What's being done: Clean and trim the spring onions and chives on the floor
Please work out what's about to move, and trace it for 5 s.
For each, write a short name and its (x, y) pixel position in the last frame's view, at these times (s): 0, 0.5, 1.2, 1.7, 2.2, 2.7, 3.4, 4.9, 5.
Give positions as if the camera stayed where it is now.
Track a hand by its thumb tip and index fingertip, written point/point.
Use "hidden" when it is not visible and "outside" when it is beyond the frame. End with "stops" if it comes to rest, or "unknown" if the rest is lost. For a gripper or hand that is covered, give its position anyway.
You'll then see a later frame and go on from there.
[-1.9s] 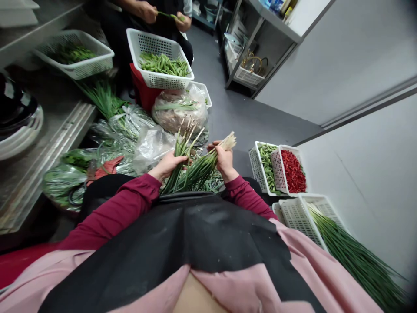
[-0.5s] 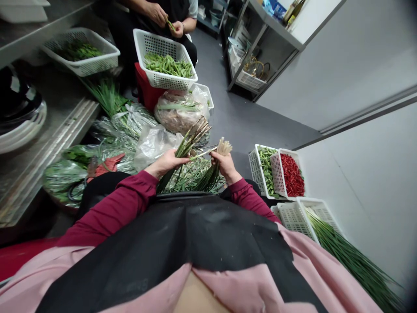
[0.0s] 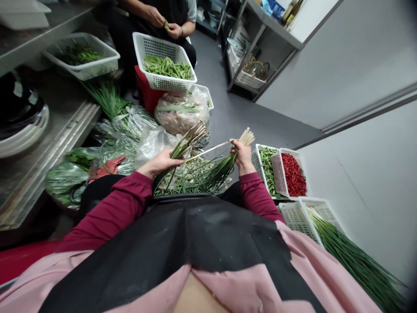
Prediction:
bunch of untrimmed spring onions: (177, 153) (175, 156) (186, 161) (182, 159) (186, 161) (184, 156) (180, 157) stops
bunch of white-stemmed peeled spring onions: (229, 160) (221, 162) (208, 166) (206, 167) (206, 169) (206, 168) (230, 160) (212, 167) (212, 167)
left hand: (185, 164)/(183, 160) (187, 159)/(184, 159) (195, 164)/(198, 166) (193, 160)/(193, 157) (193, 165)/(192, 165) (195, 162)/(192, 160) (188, 168)/(184, 163) stops

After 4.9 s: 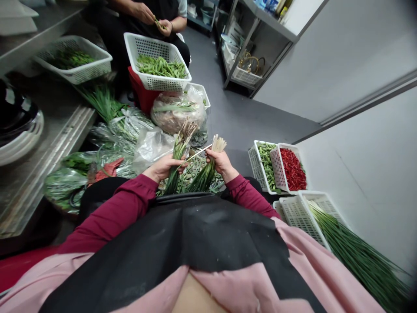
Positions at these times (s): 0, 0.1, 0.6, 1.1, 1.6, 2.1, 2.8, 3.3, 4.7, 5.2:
bunch of untrimmed spring onions: (177, 156) (177, 156) (177, 157) (178, 157) (178, 156) (172, 157) (175, 157) (183, 163) (168, 156) (169, 156)
bunch of white-stemmed peeled spring onions: (210, 165) (210, 165) (211, 164) (211, 163) (211, 164) (215, 163) (215, 165) (210, 165) (222, 163) (218, 165)
left hand: (186, 164)/(183, 161) (186, 164)/(183, 161) (186, 165)/(182, 161) (186, 165)/(183, 161) (187, 165)/(183, 161) (183, 162)/(179, 158) (186, 161)/(182, 158) (191, 160)/(195, 164) (181, 159)/(175, 159) (180, 159)/(174, 159)
right hand: (205, 149)/(207, 149) (205, 148)/(208, 149) (207, 149)/(209, 148) (205, 149)/(208, 149) (206, 149)/(208, 149) (209, 149)/(211, 149) (206, 153)/(207, 149) (203, 150)/(205, 151) (224, 146)/(226, 146) (210, 150)/(212, 152)

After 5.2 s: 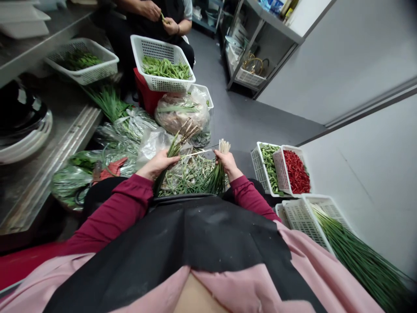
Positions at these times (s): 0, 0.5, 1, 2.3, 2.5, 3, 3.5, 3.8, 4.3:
bunch of untrimmed spring onions: (171, 156) (173, 156) (174, 156) (185, 161) (189, 161) (161, 151) (192, 159) (191, 159) (188, 159)
bunch of white-stemmed peeled spring onions: (220, 166) (220, 165) (218, 168) (211, 168) (209, 169) (228, 165) (211, 167) (211, 168) (220, 165)
left hand: (183, 159)/(177, 159) (184, 160)/(177, 161) (186, 158)/(181, 158) (195, 161)/(197, 159) (198, 163)/(198, 161) (169, 148)/(167, 146) (201, 163)/(200, 159) (200, 163)/(200, 162) (198, 163)/(195, 164)
right hand: (213, 150)/(214, 153) (214, 151)/(216, 155) (208, 155)/(212, 154) (203, 159)/(204, 157) (202, 159)/(203, 159) (232, 150)/(233, 148) (205, 160)/(204, 156) (202, 161)/(202, 157) (216, 152)/(218, 152)

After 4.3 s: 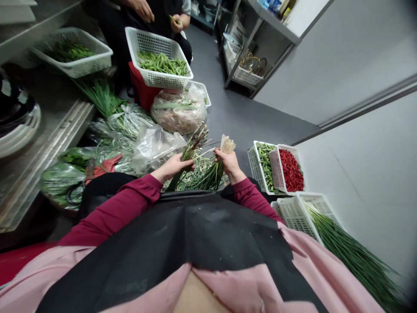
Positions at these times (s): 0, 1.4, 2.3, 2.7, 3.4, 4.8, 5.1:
bunch of white-stemmed peeled spring onions: (218, 163) (209, 164) stops
right hand: (214, 150)/(216, 150) (200, 155)/(202, 156) (205, 153)/(208, 155) stops

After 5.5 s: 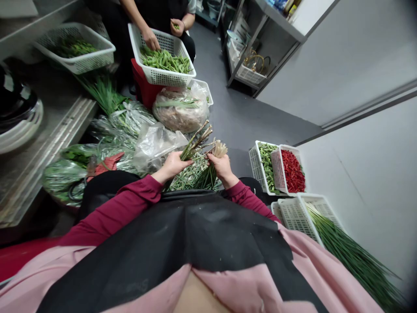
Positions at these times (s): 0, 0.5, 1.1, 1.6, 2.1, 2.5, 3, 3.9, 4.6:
bunch of untrimmed spring onions: (185, 154) (185, 153) (186, 155) (185, 154) (182, 155) (175, 154) (177, 154) (188, 159) (184, 154)
left hand: (193, 161)/(190, 162) (192, 161)/(189, 161) (192, 161)/(189, 160) (193, 161)/(189, 162) (195, 163)/(186, 164) (189, 159)/(180, 160) (189, 158)/(184, 158) (200, 163)/(199, 163) (196, 161)/(191, 160)
right hand: (207, 153)/(207, 154) (209, 153)/(209, 153) (211, 149)/(212, 151) (212, 151)/(212, 152) (212, 153)/(212, 154) (215, 152)/(216, 152) (210, 154)/(214, 150) (205, 154)/(206, 152) (212, 150)/(215, 151)

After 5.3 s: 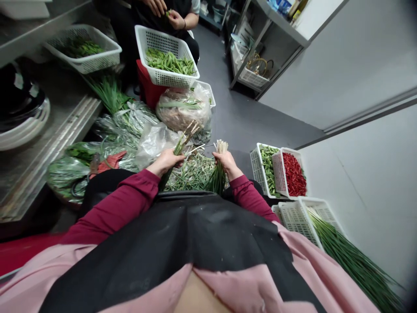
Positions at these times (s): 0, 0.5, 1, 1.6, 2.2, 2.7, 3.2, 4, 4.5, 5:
bunch of untrimmed spring onions: (177, 152) (188, 158) (191, 161) (183, 156) (185, 159) (188, 160) (189, 159) (181, 157) (178, 159) (187, 160)
bunch of white-stemmed peeled spring onions: (213, 164) (211, 163) (206, 168) (226, 162) (208, 165) (205, 168) (203, 168) (225, 160) (218, 165) (208, 164)
left hand: (189, 158)/(184, 157) (199, 162)/(200, 163) (200, 168)/(198, 166) (192, 165)/(187, 162) (196, 165)/(191, 161) (195, 164)/(200, 162) (198, 166)/(195, 166) (190, 164)/(187, 164) (188, 161)/(183, 162) (200, 166)/(198, 167)

